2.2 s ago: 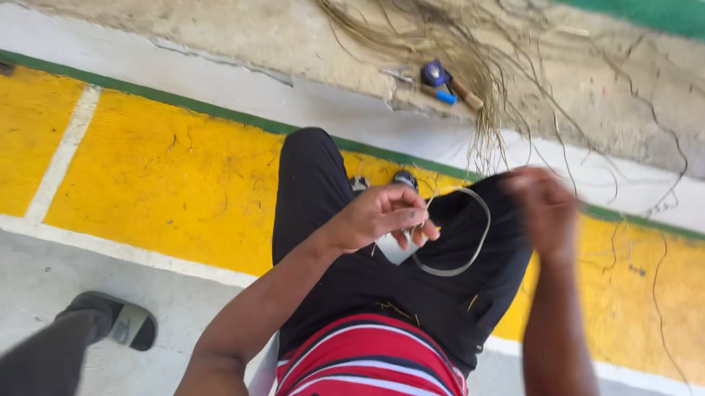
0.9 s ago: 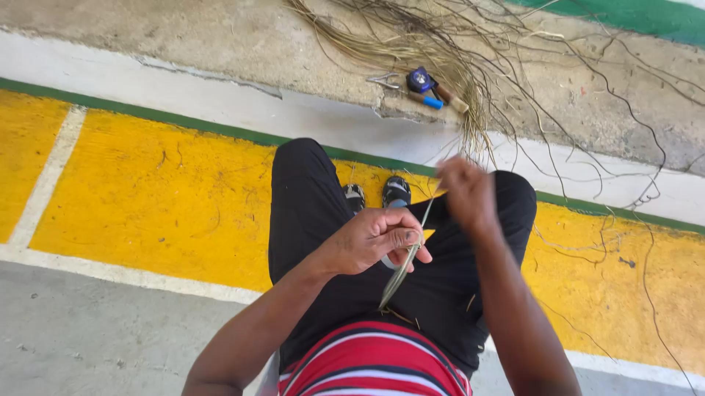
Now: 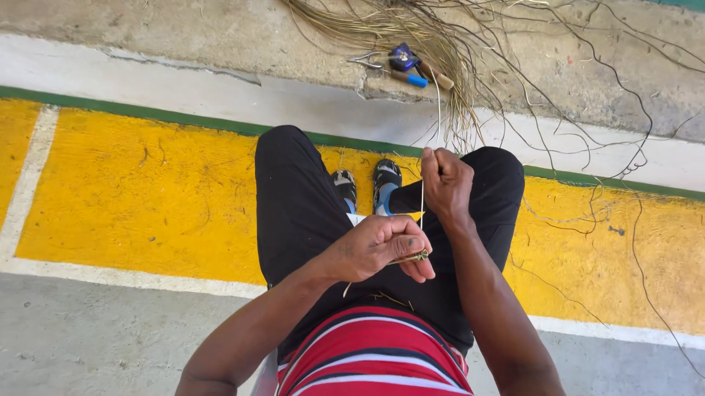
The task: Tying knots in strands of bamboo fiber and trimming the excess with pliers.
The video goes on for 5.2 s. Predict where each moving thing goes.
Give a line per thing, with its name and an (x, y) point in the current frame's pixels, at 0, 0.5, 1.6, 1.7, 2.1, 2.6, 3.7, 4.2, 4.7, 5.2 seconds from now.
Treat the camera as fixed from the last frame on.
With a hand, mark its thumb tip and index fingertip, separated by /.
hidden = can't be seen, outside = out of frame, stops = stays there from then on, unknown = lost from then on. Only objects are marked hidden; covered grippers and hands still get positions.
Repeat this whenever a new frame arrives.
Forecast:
knotted bamboo fiber strand: (422, 253) (419, 227) (399, 214) (394, 209) (398, 211) (409, 207) (401, 222) (353, 193) (357, 194) (394, 216)
left hand: (418, 239)/(425, 252) (416, 240)/(410, 235) (396, 217)/(393, 217) (392, 221)/(383, 222) (393, 219)/(387, 216) (386, 207)/(369, 203) (399, 220)/(401, 235) (344, 200)/(341, 198) (357, 188)/(357, 193) (392, 205)/(394, 212)
right hand: (429, 150)/(438, 174) (462, 149)/(450, 180) (403, 191)/(406, 192) (398, 197)/(400, 196) (397, 211)/(397, 207) (416, 196)/(417, 196) (415, 181)/(426, 202) (563, 104)/(550, 114) unknown

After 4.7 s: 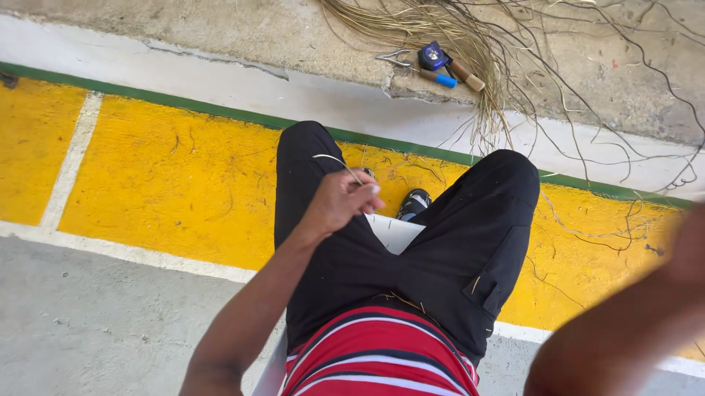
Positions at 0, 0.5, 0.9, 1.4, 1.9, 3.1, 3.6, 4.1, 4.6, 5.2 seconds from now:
knotted bamboo fiber strand: (372, 191) (408, 215) (406, 217) (405, 218) (411, 230) (409, 191) (407, 195) (419, 214) (426, 226) (432, 237)
left hand: (373, 185)/(373, 190) (407, 205)/(408, 211) (405, 207)/(405, 214) (404, 207)/(408, 215) (404, 226)/(415, 230) (405, 192)/(409, 190) (417, 202)/(416, 203) (413, 210)/(419, 213) (423, 221)/(432, 229) (428, 233)/(436, 238)

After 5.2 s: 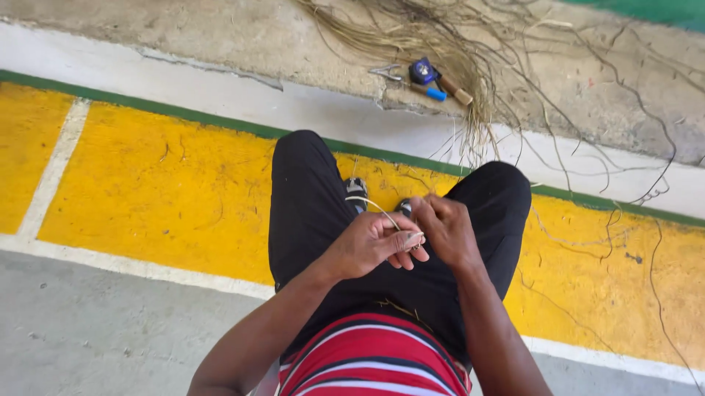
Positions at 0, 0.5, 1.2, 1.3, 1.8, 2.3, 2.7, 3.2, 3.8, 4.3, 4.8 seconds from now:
knotted bamboo fiber strand: (418, 239) (417, 242) (408, 240) (402, 244) (410, 244) (407, 233) (403, 232) (400, 232) (380, 207) (370, 186) (378, 204)
left hand: (414, 235)/(422, 239) (412, 233)/(422, 242) (399, 233)/(414, 237) (387, 214)/(411, 240) (406, 244)/(419, 246) (405, 240)/(409, 234) (396, 231)/(404, 230) (402, 238)/(396, 237) (382, 203)/(376, 203) (368, 195)/(366, 187) (370, 195)/(372, 196)
right hand: (416, 197)/(415, 217) (418, 213)/(416, 231) (412, 198)/(416, 223) (408, 202)/(412, 226) (415, 201)/(412, 226) (415, 216)/(414, 230) (407, 225)/(409, 224) (410, 219)/(405, 224) (500, 182)/(491, 166) (586, 124)/(572, 126) unknown

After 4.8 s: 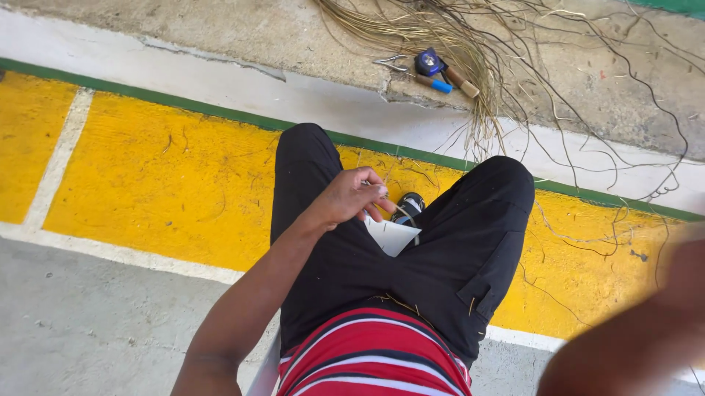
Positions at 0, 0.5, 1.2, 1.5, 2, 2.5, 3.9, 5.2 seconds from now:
knotted bamboo fiber strand: (388, 199) (411, 223) (412, 228) (410, 220) (395, 258) (412, 221) (419, 243) (427, 265)
left hand: (381, 189)/(381, 191) (407, 208)/(410, 216) (409, 216)/(411, 223) (405, 214)/(412, 218) (390, 248)/(395, 254) (411, 228)/(408, 224) (414, 237)/(417, 244) (423, 249)/(427, 264)

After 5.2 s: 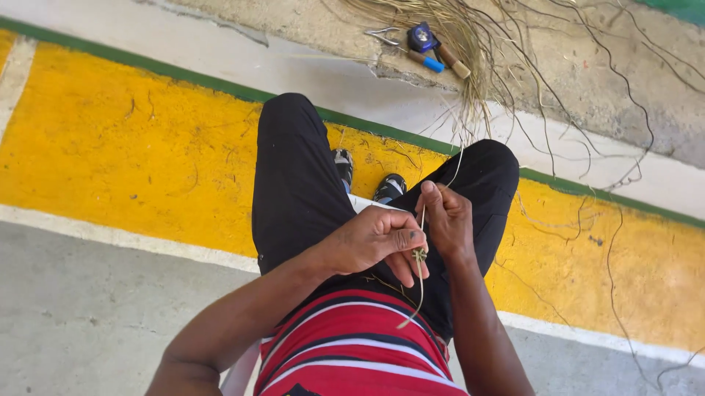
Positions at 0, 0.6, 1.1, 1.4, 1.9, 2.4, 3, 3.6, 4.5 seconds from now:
knotted bamboo fiber strand: (420, 253) (425, 232) (414, 230) (413, 230) (398, 231) (395, 223) stops
left hand: (419, 238)/(422, 252) (423, 250)/(430, 246) (413, 241)/(408, 239) (411, 234)/(402, 231) (399, 248)/(394, 247) (391, 223)/(396, 224) (390, 221)/(391, 227) stops
right hand: (427, 185)/(421, 212) (449, 170)/(430, 193) (451, 180)/(438, 198) (415, 218)/(414, 217) (401, 213)/(420, 227) (406, 230)/(404, 216) (402, 228)/(399, 215) (401, 227)/(403, 214) (403, 233)/(403, 218)

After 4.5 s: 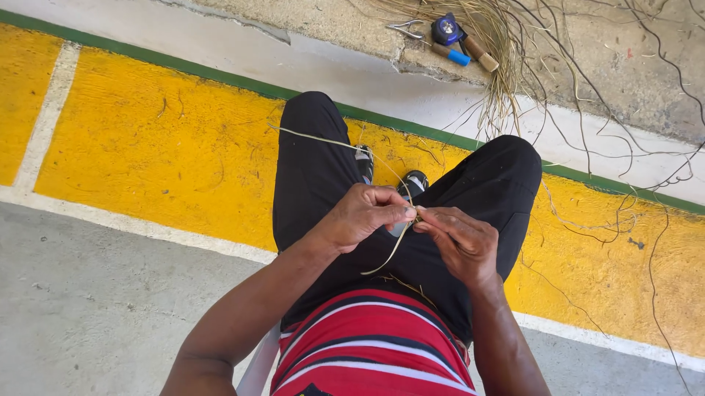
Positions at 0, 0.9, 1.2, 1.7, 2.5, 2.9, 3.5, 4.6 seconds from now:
knotted bamboo fiber strand: (415, 216) (419, 211) (428, 220) (426, 217) (401, 190) (309, 145) (348, 139) (428, 182)
blue-handled hand tool: (452, 54) (452, 54) (452, 54) (452, 54) (452, 54) (452, 54) (428, 74) (458, 252)
left hand: (409, 213)/(410, 216) (416, 232)/(410, 221) (421, 226)/(420, 220) (414, 241)/(410, 232) (402, 200)/(402, 185) (311, 153)/(314, 148) (346, 147)/(351, 144) (420, 191)/(427, 179)
right hand: (422, 227)/(422, 212) (418, 218)/(420, 211) (437, 209)/(435, 208) (420, 226)/(421, 227) (408, 188)/(405, 191) (440, 99)/(439, 104) (425, 91)/(434, 72) (452, 219)/(438, 198)

